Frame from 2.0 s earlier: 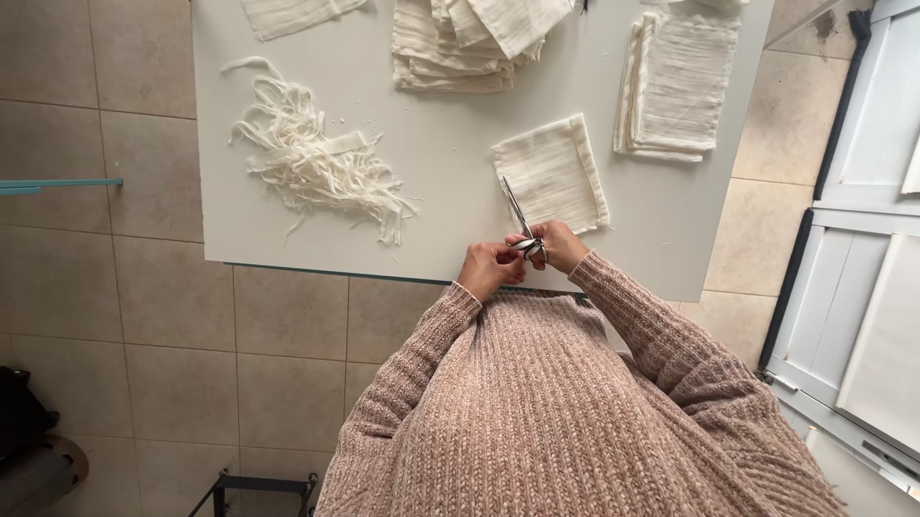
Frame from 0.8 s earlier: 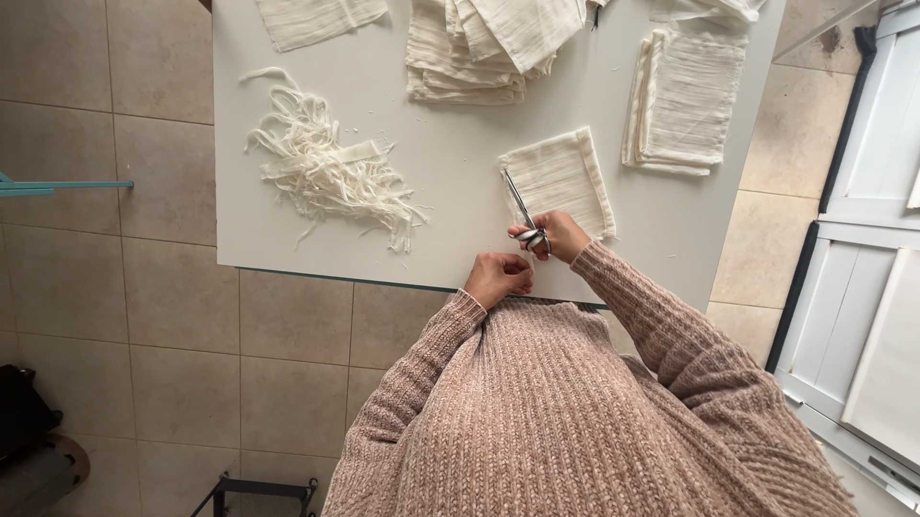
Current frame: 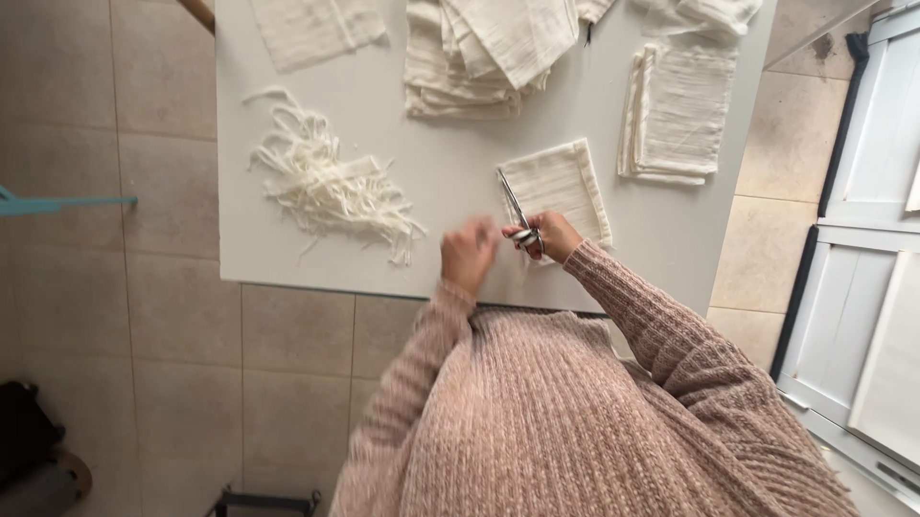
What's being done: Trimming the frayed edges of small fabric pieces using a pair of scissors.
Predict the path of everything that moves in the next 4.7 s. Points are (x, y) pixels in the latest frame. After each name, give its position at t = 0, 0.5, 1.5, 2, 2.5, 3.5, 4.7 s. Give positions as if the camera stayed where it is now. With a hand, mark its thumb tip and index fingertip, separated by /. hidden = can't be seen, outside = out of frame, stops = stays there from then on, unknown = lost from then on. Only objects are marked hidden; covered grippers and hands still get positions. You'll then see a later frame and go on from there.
metal scissors: (520, 218) (520, 219) (582, 208) (620, 213) (720, 256) (713, 283) (581, 225)
white fabric square: (556, 197) (559, 199) (539, 182) (553, 190) (579, 122) (508, 92) (508, 92)
white fabric square: (684, 111) (684, 111) (684, 111) (684, 111) (684, 111) (704, 81) (552, 243)
thin white fabric strip: (514, 234) (499, 197) (465, 214) hidden hidden hidden hidden
left hand: (496, 229)/(491, 226) (502, 192)/(500, 190) (542, 265)/(557, 233) (513, 178)/(503, 138) (528, 73)/(544, 90) (676, 54)/(678, 42) (500, 258)/(507, 252)
right hand: (508, 230)/(519, 243) (504, 229)/(517, 245) (558, 216)/(566, 216) (598, 205)/(602, 205) (694, 247)/(694, 249) (694, 272)/(693, 273) (570, 234)/(580, 222)

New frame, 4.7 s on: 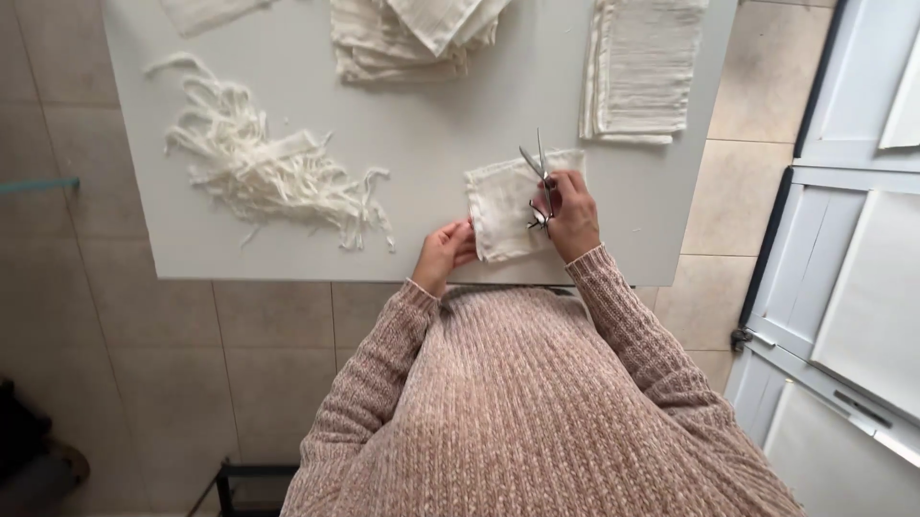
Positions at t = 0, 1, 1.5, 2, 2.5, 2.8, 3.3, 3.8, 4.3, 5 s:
metal scissors: (543, 184) (513, 288) (500, 279) (499, 279) (497, 262) (496, 256) (492, 245) (491, 233) (489, 221) (485, 206)
white fabric square: (517, 205) (526, 183) stops
left hand: (464, 226)/(473, 219) (483, 242)/(481, 242) (476, 242)/(476, 243) (479, 245)/(480, 246) (480, 246)/(482, 245) (481, 247)/(482, 245) (481, 249)/(481, 246) (483, 250)/(482, 250) stops
right hand: (533, 195)/(542, 181) (502, 312)/(510, 321) (482, 300)/(492, 305) (480, 299)/(490, 309) (481, 282)/(490, 295) (479, 277)/(493, 290) (481, 276)/(491, 280) (490, 267)/(490, 267) (482, 246)/(489, 250) (473, 225)/(485, 235)

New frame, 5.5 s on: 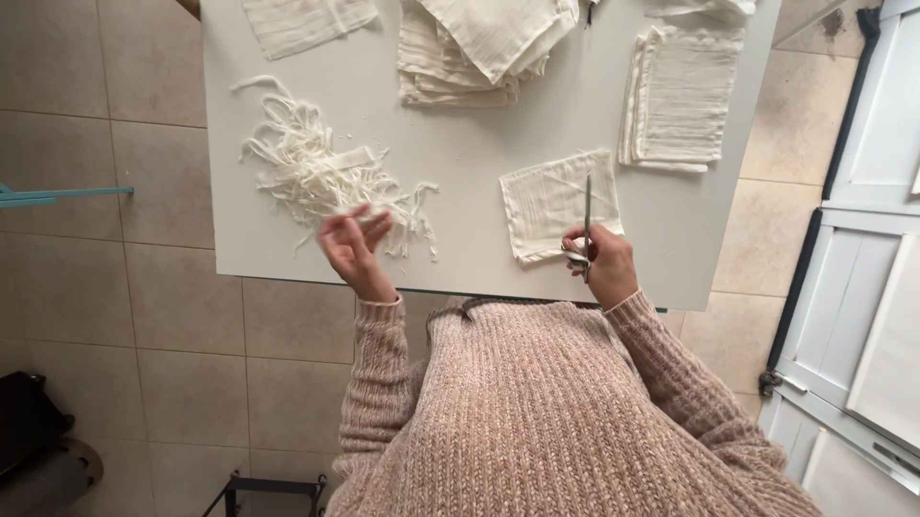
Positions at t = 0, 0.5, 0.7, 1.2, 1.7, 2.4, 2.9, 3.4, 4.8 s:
metal scissors: (586, 234) (576, 218) (560, 173) (551, 292) (521, 275) (525, 284) (523, 274) (522, 263) (519, 244)
white fabric square: (558, 205) (540, 205) (537, 187) (541, 182) (548, 179) (549, 183) stops
left hand: (359, 215)/(362, 212) (512, 243)/(518, 215) (522, 258)/(529, 234) (482, 241)/(484, 232) (510, 241)/(510, 242) (510, 243)/(509, 245) (509, 245)/(510, 245) (509, 252)/(511, 251) (512, 259)/(511, 256)
right hand: (560, 239)/(565, 235) (567, 227)/(571, 214) (561, 188)/(565, 176) (532, 311)/(535, 315) (510, 293)/(513, 299) (509, 301)/(519, 314) (508, 293)/(516, 306) (509, 287)/(515, 294) (509, 271)/(514, 275)

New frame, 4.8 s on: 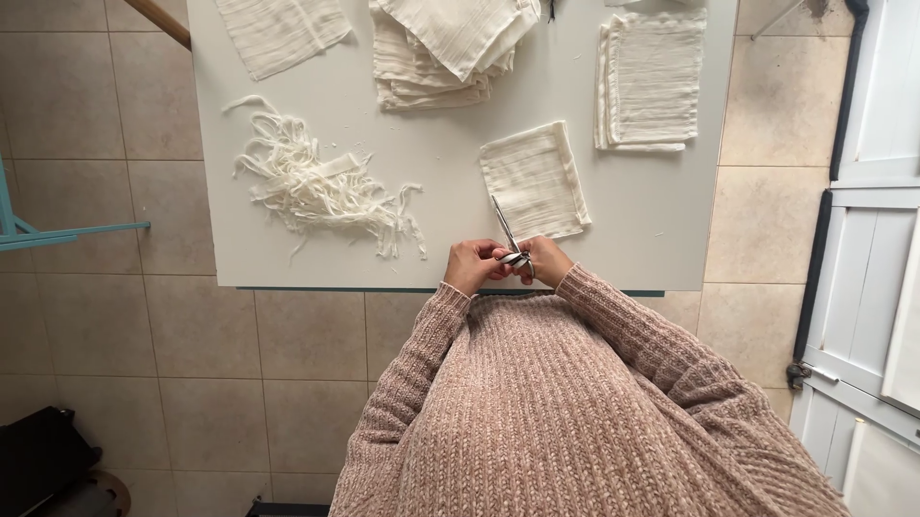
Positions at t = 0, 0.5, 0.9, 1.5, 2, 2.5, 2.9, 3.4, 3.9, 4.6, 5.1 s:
metal scissors: (510, 240) (512, 234) (514, 230) (513, 215) (509, 206) (508, 205) (508, 207) (506, 202) (503, 197) (500, 187) (521, 202)
left hand: (506, 256)/(505, 254) (506, 261)/(508, 258) (512, 259)/(510, 263) (513, 262)/(513, 262) (514, 267)/(514, 265) (489, 205)/(476, 202) (484, 177)/(481, 171) (486, 182)/(485, 180) (484, 182)/(484, 182) (489, 191)/(487, 187) (433, 196)/(430, 194)
right hand: (503, 267)/(508, 271) (518, 267)/(510, 261) (517, 259)/(513, 257) (500, 234)/(512, 244) (494, 221)/(508, 237) (498, 223)/(509, 235) (493, 224)/(506, 239) (492, 222)/(501, 231) (492, 222)/(501, 228) (493, 210)/(500, 215) (511, 214)/(521, 221)

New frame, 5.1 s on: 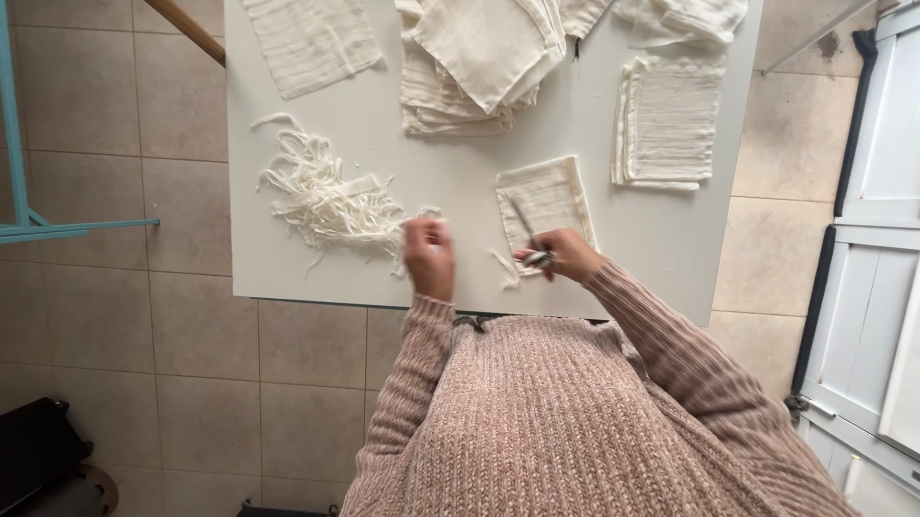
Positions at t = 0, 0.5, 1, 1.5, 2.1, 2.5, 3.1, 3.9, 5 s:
metal scissors: (530, 238) (590, 251) (635, 244) (650, 244) (692, 251) (689, 247) (605, 225) (557, 298) (553, 294)
white fabric square: (546, 213) (485, 209) (472, 210) (547, 40) (510, 80) stops
white fabric square: (674, 121) (674, 121) (674, 121) (674, 121) (666, 119) (707, 127) (560, 185) (559, 209) (561, 211)
left hand: (446, 227)/(443, 225) (451, 245)/(445, 209) (490, 176)/(492, 142) outside (645, 80)/(641, 56) (700, 96)/(695, 89) (510, 233)/(503, 215) (522, 258)/(520, 258) (522, 266)/(523, 264)
right hand: (520, 249)/(530, 256) (568, 258)/(576, 251) (619, 269)/(640, 239) (635, 267)/(654, 241) (662, 257)/(685, 247) (662, 252)/(683, 243) (596, 237)/(607, 211) (560, 321)/(557, 311) (545, 317)/(549, 313)

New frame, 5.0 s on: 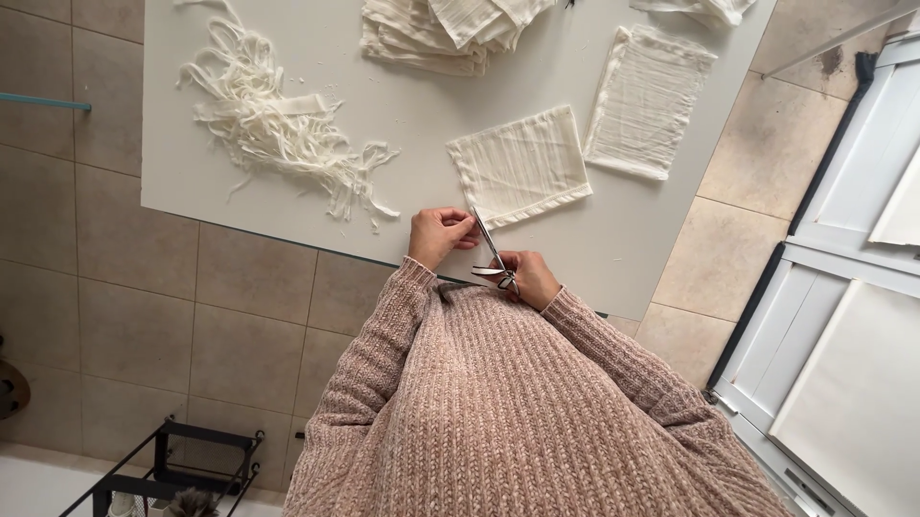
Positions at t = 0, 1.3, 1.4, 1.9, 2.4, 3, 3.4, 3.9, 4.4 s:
metal scissors: (497, 257) (480, 230) (479, 225) (477, 217) (475, 206) (472, 195) (470, 189) (483, 212) (551, 205)
left hand: (470, 221)/(471, 220) (471, 228)/(472, 225) (472, 229)/(472, 226) (471, 232)/(473, 230) (472, 235)/(475, 233) (476, 238)/(478, 234) (440, 223)/(440, 218) (422, 193)/(411, 155) (475, 218)/(494, 195)
right hand: (486, 280)/(490, 276) (469, 250)/(481, 264) (467, 246)/(479, 261) (468, 239)/(484, 254) (467, 230)/(484, 243) (461, 222)/(481, 234) (458, 209)/(474, 216) (480, 217)/(485, 197) (552, 208)/(551, 195)

